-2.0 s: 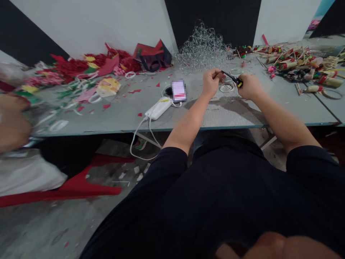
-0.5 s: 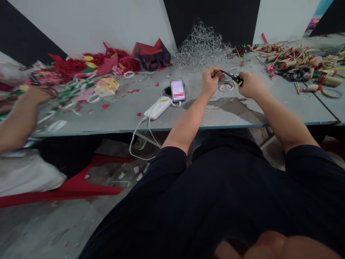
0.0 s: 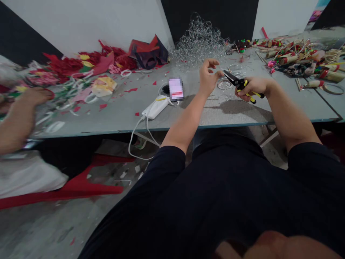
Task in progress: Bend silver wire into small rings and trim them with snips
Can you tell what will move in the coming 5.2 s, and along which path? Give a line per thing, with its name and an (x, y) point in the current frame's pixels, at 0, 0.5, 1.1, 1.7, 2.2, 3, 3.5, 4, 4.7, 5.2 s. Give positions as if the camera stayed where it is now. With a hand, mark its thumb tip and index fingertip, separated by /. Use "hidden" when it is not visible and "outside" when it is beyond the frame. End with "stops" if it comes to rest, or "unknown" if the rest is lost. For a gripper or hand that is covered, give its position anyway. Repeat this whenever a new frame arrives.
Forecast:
yellow and black snips: (240, 84) (243, 84) (241, 84) (251, 81) (260, 86) stops
small silver wire ring: (220, 68) (226, 69) (225, 72) (220, 73) (242, 71) (242, 71) (240, 74) (241, 71) (229, 79) (229, 81)
left hand: (226, 67)/(217, 67) (231, 64)/(223, 75) (227, 68)/(222, 76) (220, 68)/(217, 74) (223, 81)/(222, 81) (229, 74)/(221, 79) (225, 82)/(218, 78) (225, 78)/(221, 78) (228, 82)/(224, 84) (230, 85)/(225, 86)
right hand: (230, 96)/(240, 98) (234, 96)/(240, 98) (228, 96)/(239, 92) (242, 89)/(252, 83) (236, 68)/(240, 72) (234, 67)/(246, 71) (233, 73)/(246, 75) (231, 75)/(244, 75) (224, 84)/(230, 84) (221, 81)/(228, 82)

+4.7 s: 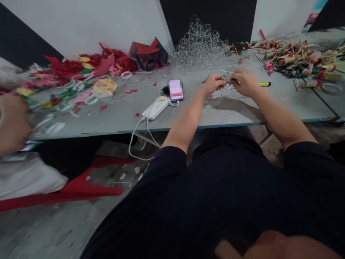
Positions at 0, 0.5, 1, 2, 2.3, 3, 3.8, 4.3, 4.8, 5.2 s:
left hand: (227, 83)/(224, 85) (230, 86)/(224, 87) (226, 86)/(224, 86) (230, 83)/(222, 83) (231, 84)/(223, 85) (233, 78)/(224, 82) (233, 74)/(226, 82) (230, 73)/(224, 82) (234, 68)/(224, 81) (230, 71)/(223, 84)
right hand: (224, 85)/(229, 85) (220, 82)/(228, 83) (227, 79)/(231, 82) (223, 77)/(228, 80) (220, 80)/(225, 82) (227, 77)/(229, 80) (221, 69)/(228, 77) (220, 70)/(234, 77) (218, 71)/(232, 77) (216, 72)/(231, 78)

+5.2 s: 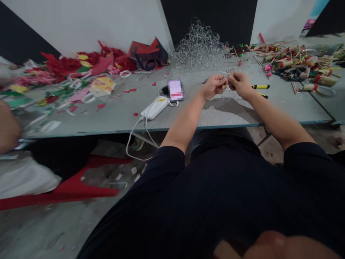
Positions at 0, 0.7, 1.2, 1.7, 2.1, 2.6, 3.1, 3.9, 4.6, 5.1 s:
small silver wire ring: (227, 79) (226, 80) (224, 80) (224, 80) (224, 80) (226, 78) (229, 76) (230, 81) (227, 88) (226, 85)
left hand: (229, 72)/(222, 85) (230, 66)/(221, 81) (227, 60)/(219, 76) (222, 60)/(219, 75) (229, 60)/(222, 76) (229, 72)/(224, 83) (223, 72)/(225, 74) (229, 101)/(222, 96) (227, 96)/(226, 87) (227, 88)/(223, 88)
right hand: (216, 73)/(231, 80) (216, 71)/(229, 78) (216, 79)/(229, 81) (215, 82)/(228, 81) (215, 84)/(228, 82) (217, 81)/(229, 78) (226, 80)/(235, 80) (224, 85)/(234, 82) (223, 91)/(230, 85) (223, 84)/(233, 81)

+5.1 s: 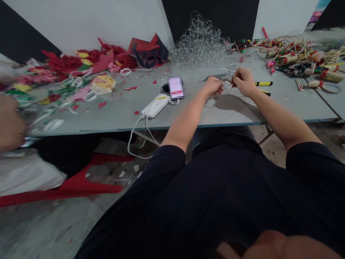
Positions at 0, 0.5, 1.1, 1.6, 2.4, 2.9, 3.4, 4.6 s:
yellow and black snips: (257, 86) (257, 86) (257, 86) (257, 86) (257, 86) (252, 86) (249, 76) (240, 78)
small silver wire ring: (228, 82) (225, 79) (227, 79) (226, 78) (226, 77) (222, 78) (220, 76) (222, 79)
right hand: (224, 81)/(234, 78) (223, 81)/(230, 81) (220, 82)/(224, 77) (219, 82)/(223, 78) (219, 81)/(223, 78) (240, 88)/(250, 71) (245, 82)/(246, 77) (237, 84)/(238, 75)

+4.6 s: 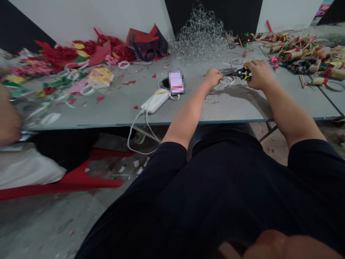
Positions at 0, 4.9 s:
yellow and black snips: (244, 73) (237, 76)
left hand: (221, 79)/(222, 80) (235, 78)/(220, 76)

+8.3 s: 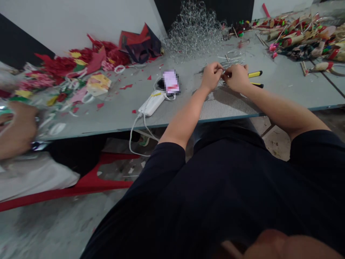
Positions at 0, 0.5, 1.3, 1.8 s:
left hand: (229, 67)/(221, 71) (226, 71)/(222, 72) (225, 80)/(226, 80) (225, 81)/(225, 79)
right hand: (222, 76)/(225, 80) (224, 74)/(225, 77) (223, 69)/(233, 74) (222, 73)/(227, 67)

